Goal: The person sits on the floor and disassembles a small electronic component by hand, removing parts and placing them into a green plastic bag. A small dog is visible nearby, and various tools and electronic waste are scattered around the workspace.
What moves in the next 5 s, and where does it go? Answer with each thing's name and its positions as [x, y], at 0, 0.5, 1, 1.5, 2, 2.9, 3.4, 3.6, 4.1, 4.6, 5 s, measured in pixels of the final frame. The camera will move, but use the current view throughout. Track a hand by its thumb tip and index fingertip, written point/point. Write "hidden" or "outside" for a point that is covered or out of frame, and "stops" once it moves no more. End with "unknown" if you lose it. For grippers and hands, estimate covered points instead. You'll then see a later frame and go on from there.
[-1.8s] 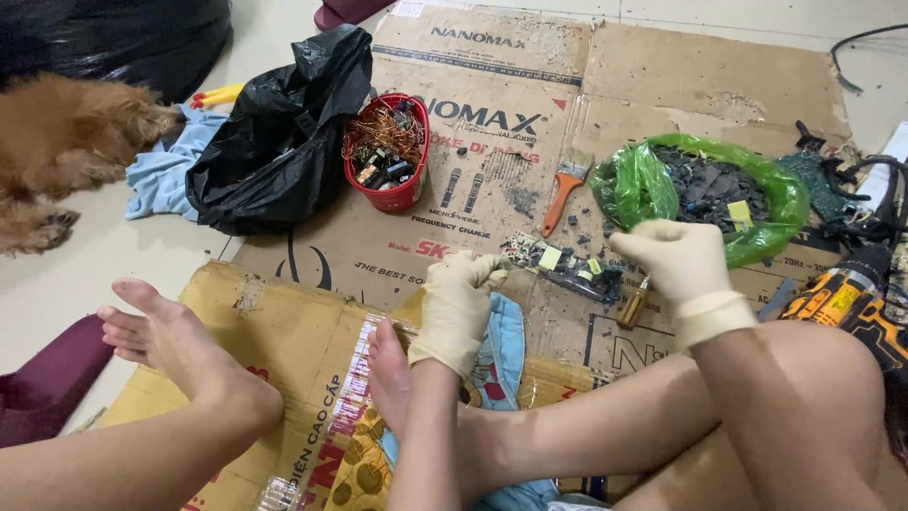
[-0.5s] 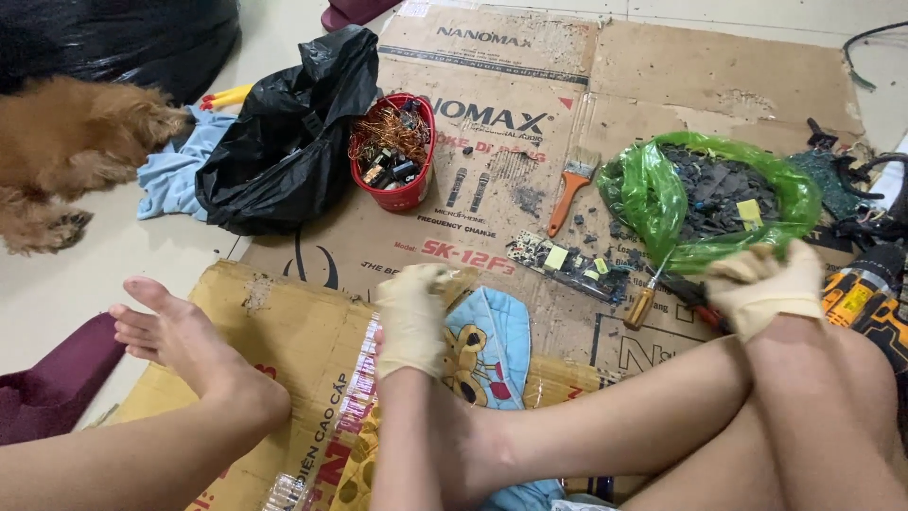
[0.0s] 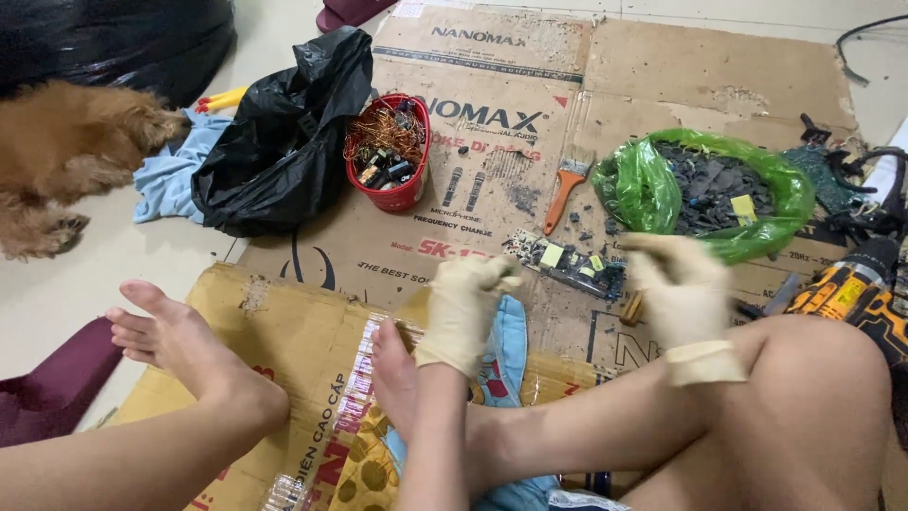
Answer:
small green ring core wound with copper wire: [511, 271] [550, 261] [560, 265] [547, 275] [545, 267] [473, 275] [480, 272] [421, 270] [505, 275] [540, 261] [546, 265]
left hand: [519, 282]/[518, 267] [559, 275]/[557, 261] [574, 277]/[571, 255] [554, 295]/[551, 276] [549, 281]/[548, 272] [476, 281]/[481, 273] [479, 281]/[484, 265] [420, 272]/[426, 259] [505, 284]/[508, 274] [541, 268]/[540, 251] [547, 272]/[545, 245]
right hand: [635, 255]/[624, 238] [555, 286]/[556, 275] [556, 269]/[557, 258] [550, 277]/[557, 266] [570, 248]/[562, 241] [682, 206]/[637, 238] [750, 179]/[721, 251] [801, 245]/[788, 247] [655, 256]/[661, 252] [547, 292]/[547, 282] [544, 276]/[546, 267]

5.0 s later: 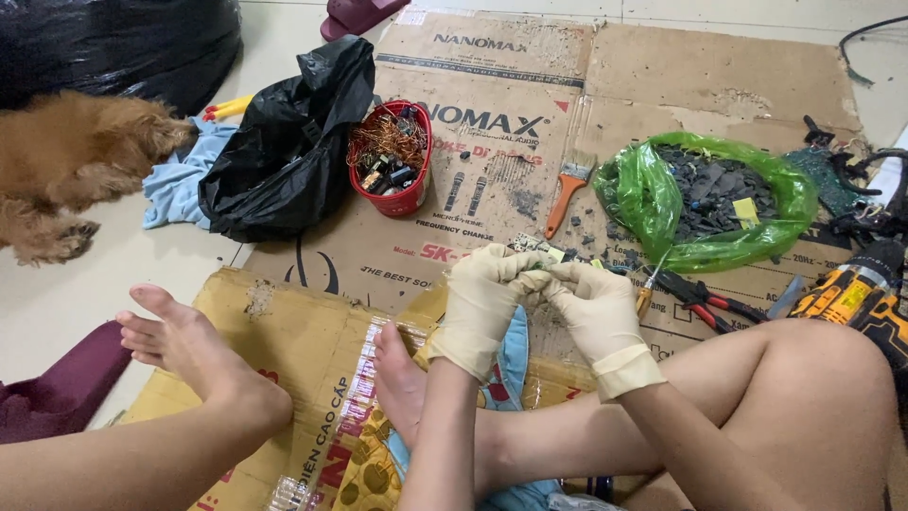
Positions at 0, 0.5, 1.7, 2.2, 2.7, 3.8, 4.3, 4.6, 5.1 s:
small green ring core wound with copper wire: [541, 268] [532, 276] [501, 284] [517, 273] [500, 275] [439, 271] [444, 279] [452, 269] [475, 251]
left hand: [542, 276]/[539, 249] [540, 290]/[539, 283] [501, 295]/[500, 280] [516, 285]/[515, 274] [502, 285]/[502, 276] [450, 277]/[450, 277] [444, 283]/[444, 286] [458, 272]/[453, 283] [488, 255]/[479, 260]
right hand: [539, 279]/[542, 271] [543, 278]/[542, 281] [581, 271]/[598, 268] [770, 192]/[743, 227] [730, 233]/[717, 266] [673, 165]/[636, 210] [742, 95]/[665, 157] [622, 214]/[663, 212] [495, 262]/[490, 252]

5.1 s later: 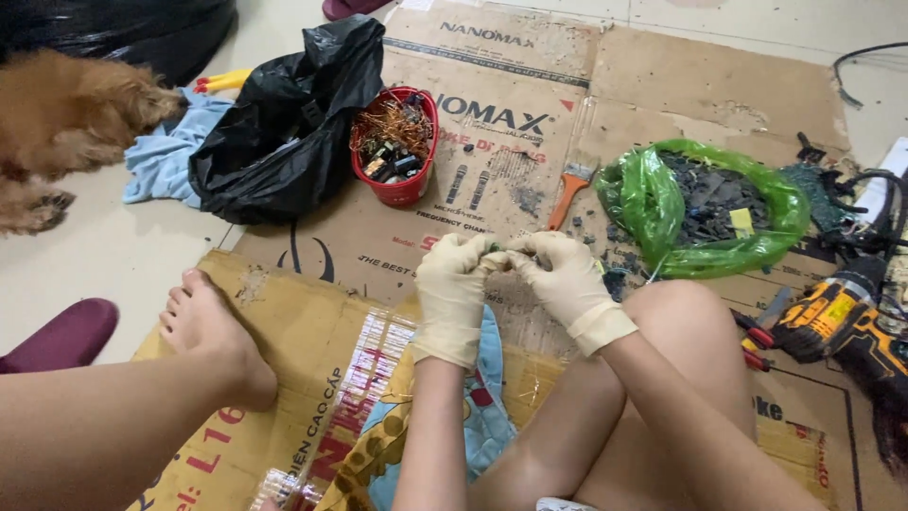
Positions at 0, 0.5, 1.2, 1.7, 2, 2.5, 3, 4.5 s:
small green ring core wound with copper wire: [494, 248] [509, 247] [528, 270] [537, 271] [480, 276] [479, 279] [496, 269] [454, 279]
left hand: [508, 254]/[499, 258] [520, 252]/[514, 245] [527, 279]/[528, 278] [535, 281]/[539, 269] [489, 281]/[493, 273] [489, 280]/[488, 271] [496, 276]/[496, 267] [452, 281]/[446, 276]
right hand: [514, 262]/[508, 251] [511, 264]/[513, 253] [534, 273]/[537, 279] [547, 266]/[545, 262] [647, 223]/[646, 226] [579, 260]/[610, 284] [611, 232]/[648, 265] [709, 240]/[694, 248]

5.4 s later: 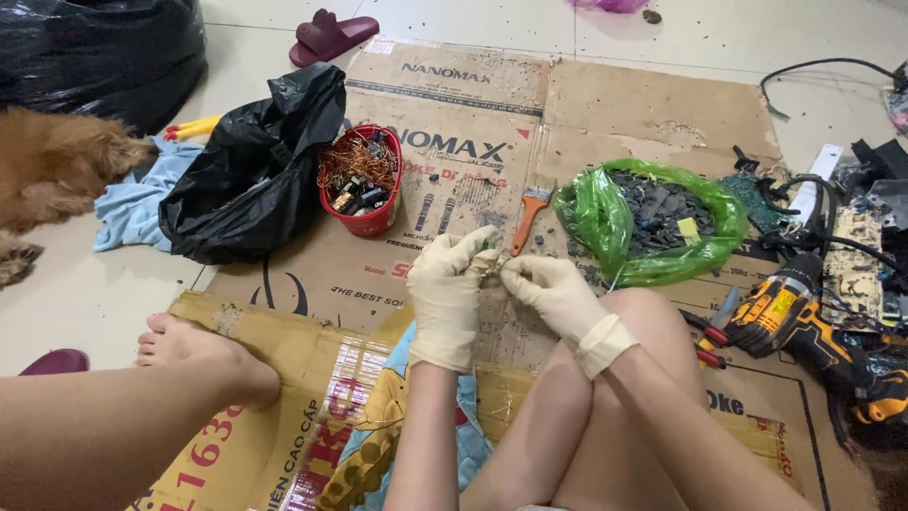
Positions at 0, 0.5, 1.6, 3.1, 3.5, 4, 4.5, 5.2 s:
small green ring core wound with copper wire: [491, 244] [512, 253] [438, 275] [316, 316] [372, 300] [455, 277] [432, 265] hidden
thin copper wire strand: [505, 258] [520, 257] [501, 260] hidden hidden [466, 277] [503, 256] [545, 251]
left hand: [494, 247]/[488, 229] [524, 263]/[520, 240] [444, 284]/[451, 271] [315, 317]/[314, 314] [365, 299]/[377, 278] [454, 281]/[458, 275] [419, 259]/[443, 253] [511, 255]/[485, 226]
right hand: [498, 285]/[496, 275] [514, 258]/[519, 249] [549, 228]/[558, 246] [820, 246]/[827, 237] [739, 214]/[735, 203] [474, 283]/[475, 301] [521, 248]/[525, 251] [552, 242]/[560, 271]

